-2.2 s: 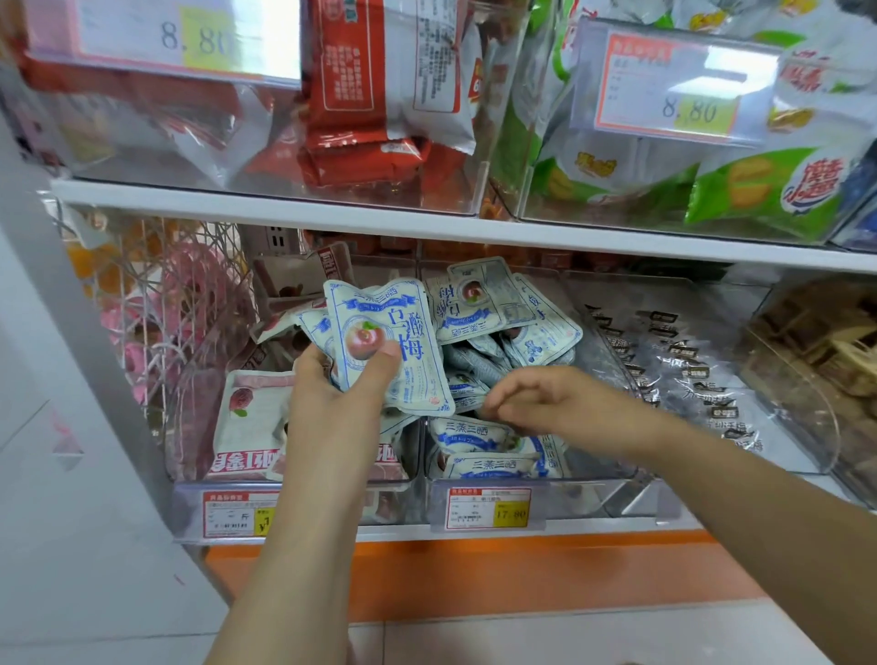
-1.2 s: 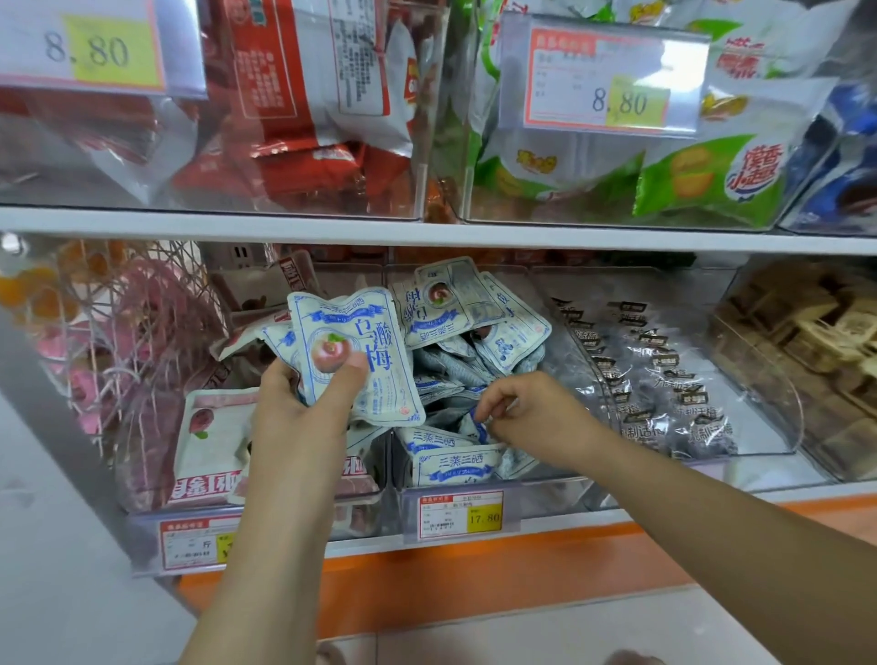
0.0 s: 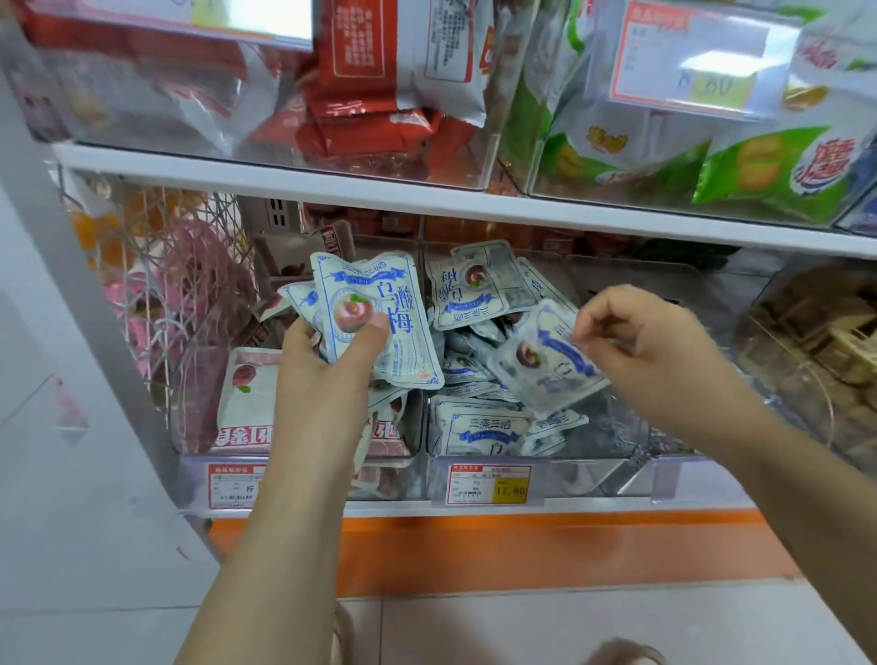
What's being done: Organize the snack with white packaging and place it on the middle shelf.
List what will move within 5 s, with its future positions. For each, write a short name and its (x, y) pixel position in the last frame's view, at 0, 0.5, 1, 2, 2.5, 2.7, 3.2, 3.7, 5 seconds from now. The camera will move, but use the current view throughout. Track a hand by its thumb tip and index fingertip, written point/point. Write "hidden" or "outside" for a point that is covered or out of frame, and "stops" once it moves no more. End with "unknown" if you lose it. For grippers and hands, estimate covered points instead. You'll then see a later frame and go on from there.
bunch of white-and-blue plum snack packets: (374, 319) (381, 320) (374, 321) (385, 318) (396, 321) (395, 320) (388, 320) (387, 321) (380, 320)
white-and-blue plum snack packet: (548, 359) (511, 379) (481, 413) (474, 413) hidden hidden hidden hidden hidden
white-and-blue plum snack packet: (484, 435) (484, 435) (484, 435) (484, 435) (477, 437) (474, 434) (476, 431) (475, 453) (480, 448)
left hand: (381, 311)/(361, 299) (389, 309)/(368, 299) (381, 312)/(362, 302) (393, 311)/(371, 299) (408, 312)/(380, 301) (404, 311)/(379, 300) (396, 313)/(370, 299) stops
right hand: (578, 337)/(574, 341) (531, 341)/(522, 351) (477, 377)/(455, 405) (455, 409)/(448, 430) (458, 421)/(443, 415) (460, 424)/(446, 406) (461, 410)/(456, 385) (460, 423)/(453, 416) (448, 389)/(459, 416)

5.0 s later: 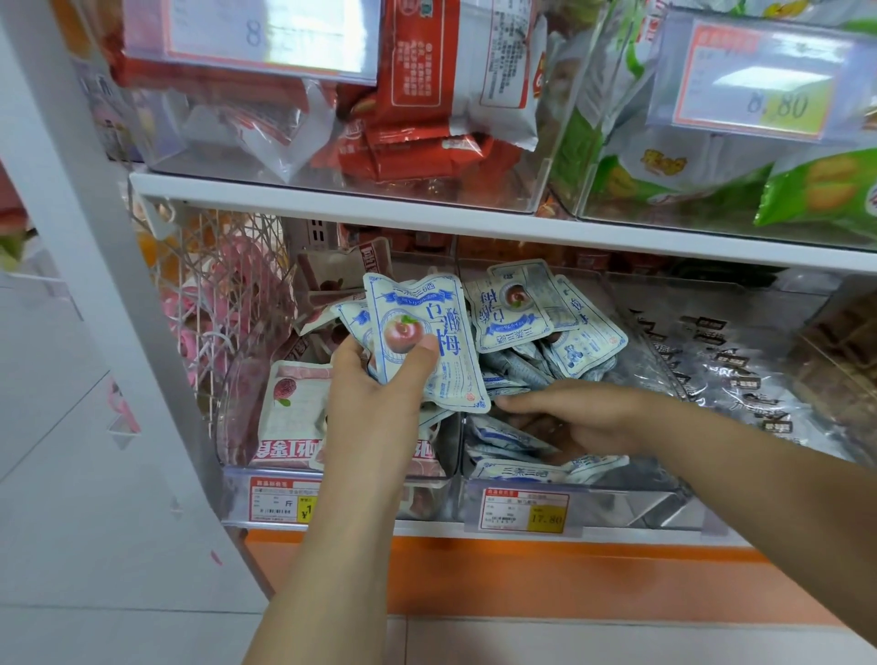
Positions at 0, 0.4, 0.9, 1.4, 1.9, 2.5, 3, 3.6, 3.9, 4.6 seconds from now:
bunch of white-and-blue plum snack packets: (422, 340) (427, 341) (505, 356) (800, 462) outside outside (873, 409) (842, 395) (860, 398) (864, 399)
white-and-blue plum snack packet: (530, 295) (530, 295) (530, 295) (530, 295) (530, 295) (530, 295) (508, 297) stops
left hand: (432, 333)/(408, 319) (435, 333)/(414, 321) (514, 362)/(489, 321) (808, 499)/(775, 378) (639, 422)/(638, 419) (624, 394)/(616, 393) (525, 300)/(530, 295) (531, 293)/(516, 299) (621, 357)/(628, 360) (588, 430)/(591, 424)
right hand: (486, 410)/(495, 437) (494, 426)/(495, 423) (636, 351)/(605, 365) (787, 475)/(748, 370) (859, 399)/(864, 389) (847, 387)/(861, 380) (836, 395)/(847, 392) (811, 384)/(821, 377) (830, 385)/(843, 385) (832, 390)/(846, 382)

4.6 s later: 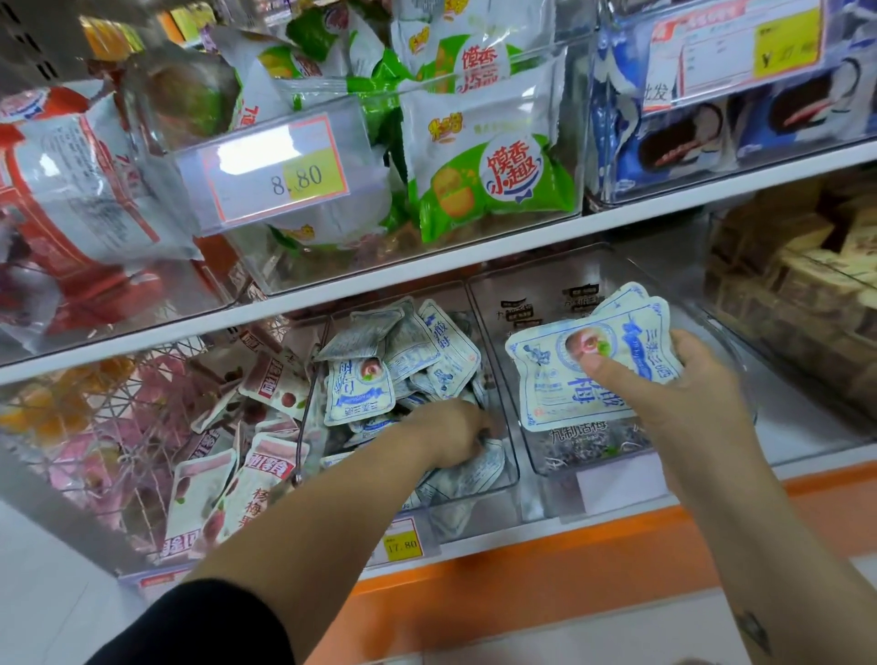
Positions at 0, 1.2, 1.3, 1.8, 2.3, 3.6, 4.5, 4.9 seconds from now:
bunch of white-and-blue plum snack packets: (592, 359) (523, 398) (530, 395) (578, 379) (480, 446) (416, 485) stops
white-and-blue plum snack packet: (448, 348) (448, 348) (448, 348) (448, 348) (448, 348) (436, 332) (389, 375) (291, 382)
left hand: (474, 437)/(488, 427) (388, 373)/(399, 376) (364, 349)/(412, 339) (425, 400)/(422, 399) (435, 389)/(450, 395) (317, 410)/(330, 389) (316, 413)/(289, 354) (277, 387)/(268, 378)
right hand: (579, 355)/(605, 339) (557, 381)/(531, 367) (557, 375)/(530, 358) (580, 363)/(589, 351) (465, 466)/(469, 402) (424, 350)/(441, 332) (371, 375)/(382, 380) (403, 379)/(411, 397)

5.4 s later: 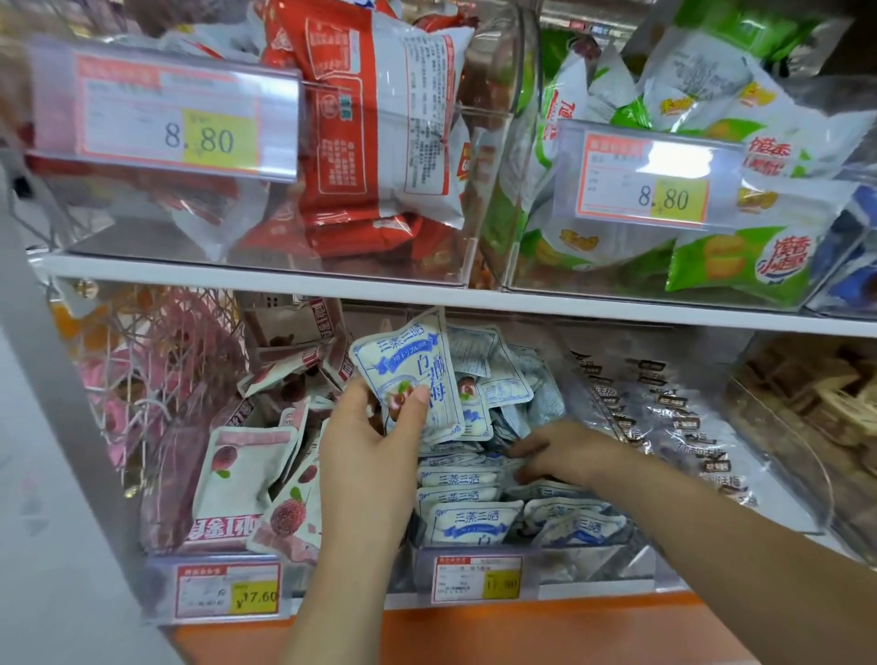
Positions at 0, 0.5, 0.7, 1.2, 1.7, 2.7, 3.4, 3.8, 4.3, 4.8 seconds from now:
white-and-blue plum snack packet: (469, 348) (469, 348) (469, 348) (469, 348) (469, 348) (469, 348) (469, 348) (478, 362) (476, 464) (358, 416)
white-and-blue plum snack packet: (410, 380) (411, 380) (416, 381) (412, 381) (428, 384) (564, 463) hidden hidden hidden hidden
white-and-blue plum snack packet: hidden (523, 428) (552, 431) (526, 453) (546, 479) hidden hidden hidden hidden hidden
left hand: (422, 381)/(420, 371) (424, 382)/(420, 365) (430, 383)/(425, 365) (427, 385)/(422, 367) (442, 390)/(439, 380) (549, 441)/(558, 442) (420, 439)/(443, 414) (409, 402)/(430, 380) (477, 468)/(472, 434) (347, 388)/(334, 415)
right hand: (510, 475)/(502, 451) (527, 397)/(543, 406) (564, 412)/(555, 407) (534, 439)/(524, 442) (518, 457)/(529, 466) (543, 479)/(529, 455) (483, 401)/(486, 355) (528, 373)/(529, 379) (492, 414)/(493, 421) (445, 414)/(484, 369)

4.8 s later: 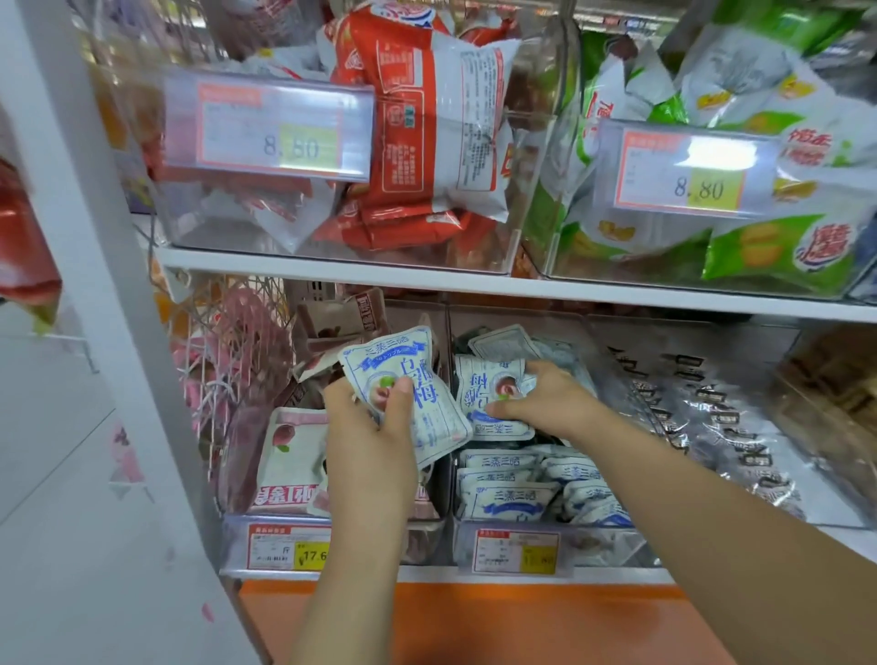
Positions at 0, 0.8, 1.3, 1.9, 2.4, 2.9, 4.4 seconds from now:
white-and-blue plum snack packet: (407, 395) (490, 417) (490, 411) (551, 435) (617, 449) (625, 472) (594, 453)
white-and-blue plum snack packet: (495, 398) (573, 449) (513, 423) (581, 458) (656, 479) (658, 498) (614, 494)
left hand: (399, 369)/(386, 393) (489, 427)/(498, 394) (515, 432)/(492, 375) (567, 480)/(545, 426) (627, 501)/(608, 449) (611, 480)/(601, 418) (595, 516)/(598, 477)
right hand: (483, 400)/(519, 360) (565, 410)/(569, 413) (537, 365)/(534, 361) (625, 493)/(584, 471) (634, 504)/(655, 423) (626, 488)/(618, 433) (639, 572)/(628, 526)

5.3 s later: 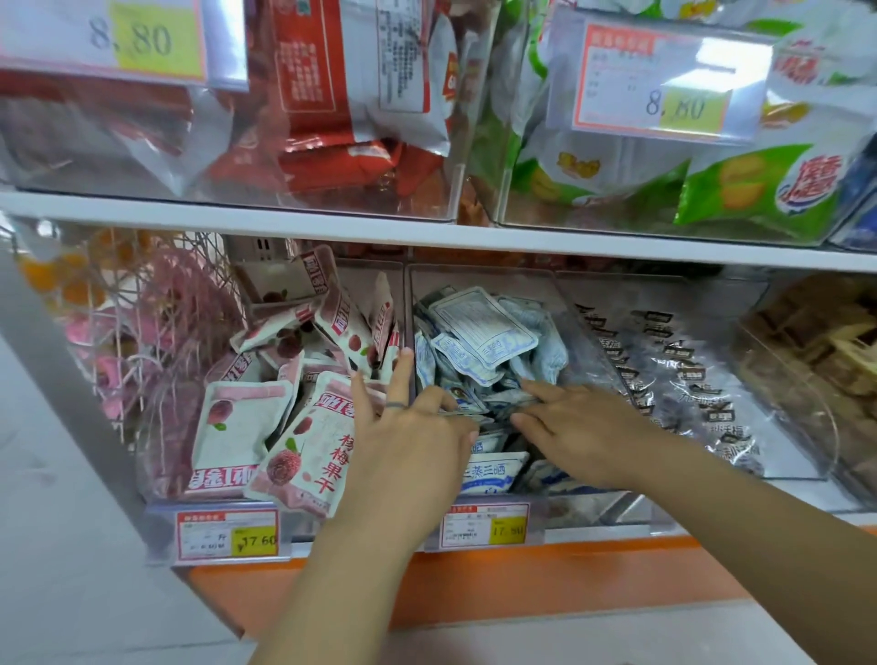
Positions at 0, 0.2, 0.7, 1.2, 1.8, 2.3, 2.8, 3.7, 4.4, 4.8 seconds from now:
small stack of white-and-blue snack packets: (481, 326) (481, 326) (481, 326) (481, 326) (481, 326) (481, 326) (481, 326) (497, 343) (514, 351) (479, 380)
left hand: (474, 413)/(476, 417) (475, 418)/(474, 414) (473, 413)/(473, 410) (459, 462)/(470, 459) (470, 445)/(488, 435) (469, 448)/(487, 440) (469, 446)/(487, 438) (475, 442)/(481, 434) (524, 424)/(507, 315) (494, 402)/(470, 340)
right hand: (507, 414)/(503, 415) (521, 386)/(529, 393) (487, 403)/(488, 400) (547, 365)/(506, 380) (463, 431)/(451, 402) (462, 386)/(455, 377) (450, 403)/(446, 386) (526, 321)/(532, 337) (535, 351)/(519, 351) (502, 363)/(507, 328)

